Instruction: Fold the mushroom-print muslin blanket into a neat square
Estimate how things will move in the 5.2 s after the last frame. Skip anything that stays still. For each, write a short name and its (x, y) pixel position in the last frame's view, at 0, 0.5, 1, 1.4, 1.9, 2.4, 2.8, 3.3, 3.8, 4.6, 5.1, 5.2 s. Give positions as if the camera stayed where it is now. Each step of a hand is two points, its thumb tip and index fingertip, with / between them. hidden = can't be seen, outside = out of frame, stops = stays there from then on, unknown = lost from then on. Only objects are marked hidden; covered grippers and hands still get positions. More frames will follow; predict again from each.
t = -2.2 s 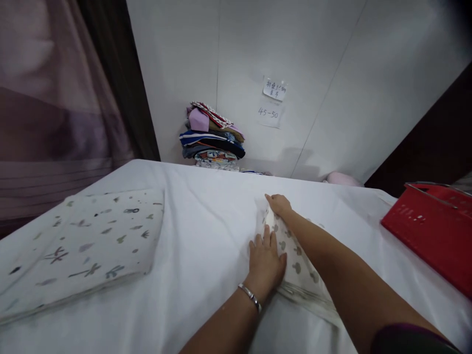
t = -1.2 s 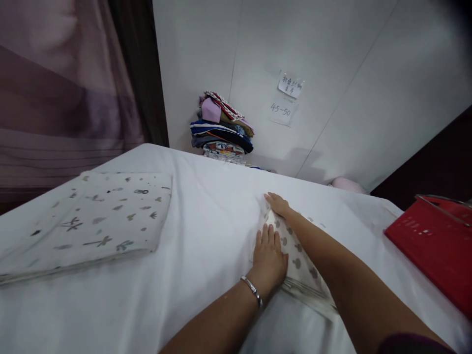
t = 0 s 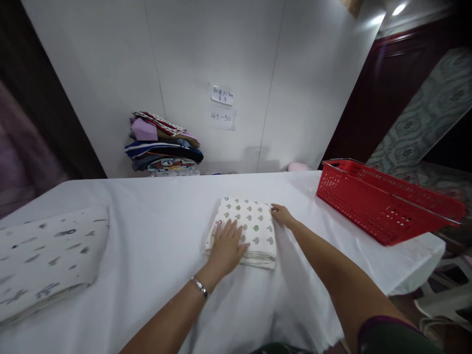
left hand: (246, 244)/(243, 228) (256, 262)/(263, 245) (258, 261)/(263, 243) (260, 260)/(263, 243) (262, 261)/(263, 246) (259, 254)/(262, 248) (258, 253)/(261, 250) (226, 236)/(226, 242) (231, 229)/(228, 218) (229, 232)/(226, 221) stops
right hand: (271, 213)/(269, 204) (270, 208)/(263, 203) (272, 207)/(266, 202) (258, 214)/(257, 205) (259, 224)/(255, 217) (274, 256)/(272, 245) (273, 257)/(269, 249) (274, 260)/(269, 253) (248, 251)/(246, 233) (240, 214)/(243, 204) (263, 223)/(268, 212) (264, 226)/(269, 212)

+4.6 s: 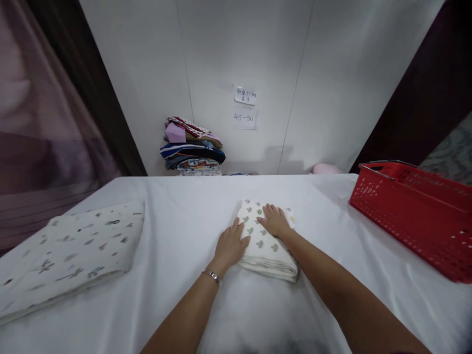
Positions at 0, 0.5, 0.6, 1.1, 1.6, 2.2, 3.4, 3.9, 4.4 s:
mushroom-print muslin blanket: (265, 236) (266, 237) (267, 236) (276, 232) (276, 232) stops
left hand: (247, 237)/(244, 225) (246, 237)/(244, 225) (247, 237)/(244, 225) (277, 269)/(271, 248) (300, 307)/(290, 284) (258, 252)/(254, 259) (261, 247)/(257, 257) (240, 217)/(238, 206) (238, 214)/(243, 209)
right hand: (259, 218)/(262, 208) (284, 231)/(289, 218) (284, 234)/(290, 218) (292, 219)/(288, 206) (259, 232)/(256, 221) (279, 275)/(269, 262) (273, 281)/(264, 268) (274, 277)/(263, 267) (275, 277)/(263, 265)

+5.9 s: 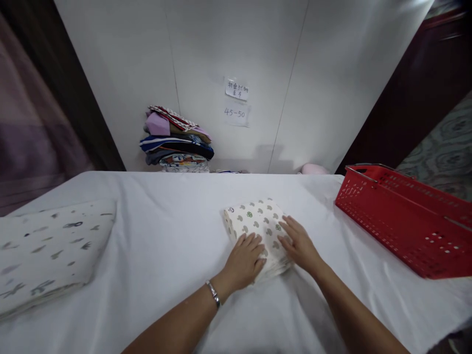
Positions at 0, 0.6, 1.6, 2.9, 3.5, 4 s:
mushroom-print muslin blanket: (261, 231) (259, 234) (261, 234) (265, 235) (236, 226) (237, 223)
left hand: (264, 260)/(267, 247) (264, 261)/(267, 247) (265, 262)/(267, 247) (245, 220)/(235, 217) (215, 207)/(212, 200) (261, 269)/(264, 243)
right hand: (280, 240)/(278, 227) (266, 221)/(267, 208) (264, 208)/(267, 201) (290, 232)/(287, 226) (259, 246)/(271, 229) (264, 251)/(269, 234)

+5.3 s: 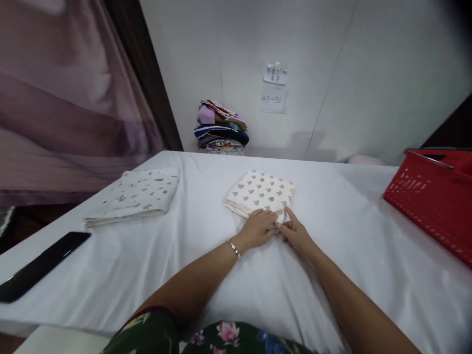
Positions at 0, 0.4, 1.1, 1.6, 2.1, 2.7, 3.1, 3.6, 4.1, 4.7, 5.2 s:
left hand: (274, 230)/(281, 219) (249, 211)/(256, 207) (254, 212)/(259, 212) (255, 211)/(259, 214) (256, 213)/(259, 214) (257, 213)/(259, 214) (255, 213)/(258, 215) stops
right hand: (278, 223)/(286, 208) (281, 221)/(280, 210) (270, 216)/(273, 223) (270, 216)/(269, 221) (270, 216)/(269, 221) (270, 216)/(268, 220) (268, 218)/(267, 221) (268, 220)/(266, 221) (269, 217)/(266, 219) (267, 223)/(266, 222) (268, 221)/(265, 220)

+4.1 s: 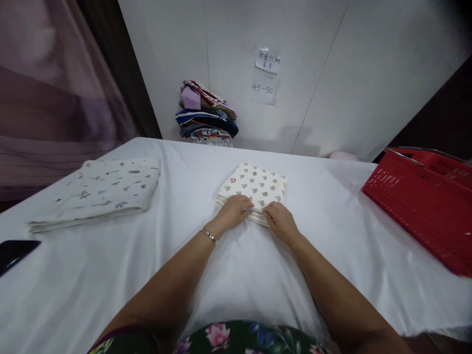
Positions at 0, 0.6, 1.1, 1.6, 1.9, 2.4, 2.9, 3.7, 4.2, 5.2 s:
left hand: (251, 211)/(255, 209) (249, 211)/(251, 213) (250, 211)/(252, 211) (251, 210)/(251, 212) (251, 211)/(251, 213) (244, 206)/(246, 208) (244, 206)/(244, 207) (231, 203)/(237, 203) (231, 203)/(237, 204) (228, 205)/(236, 204)

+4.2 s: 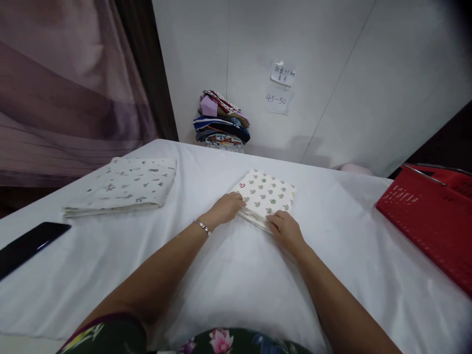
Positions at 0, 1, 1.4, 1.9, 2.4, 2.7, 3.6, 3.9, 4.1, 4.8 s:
left hand: (240, 207)/(246, 209) (237, 208)/(245, 208) (241, 209)/(246, 209) (246, 213)/(252, 209) (251, 217)/(255, 220) (251, 216)/(255, 220) (242, 205)/(243, 209) (239, 204)/(238, 210) stops
right hand: (270, 222)/(266, 220) (269, 222)/(265, 221) (268, 222)/(266, 221) (268, 222)/(265, 223) (270, 225)/(265, 224) (263, 213)/(260, 218) (233, 191)/(232, 184) (236, 184)/(236, 175) (238, 182)/(239, 175) (257, 176)/(265, 177)

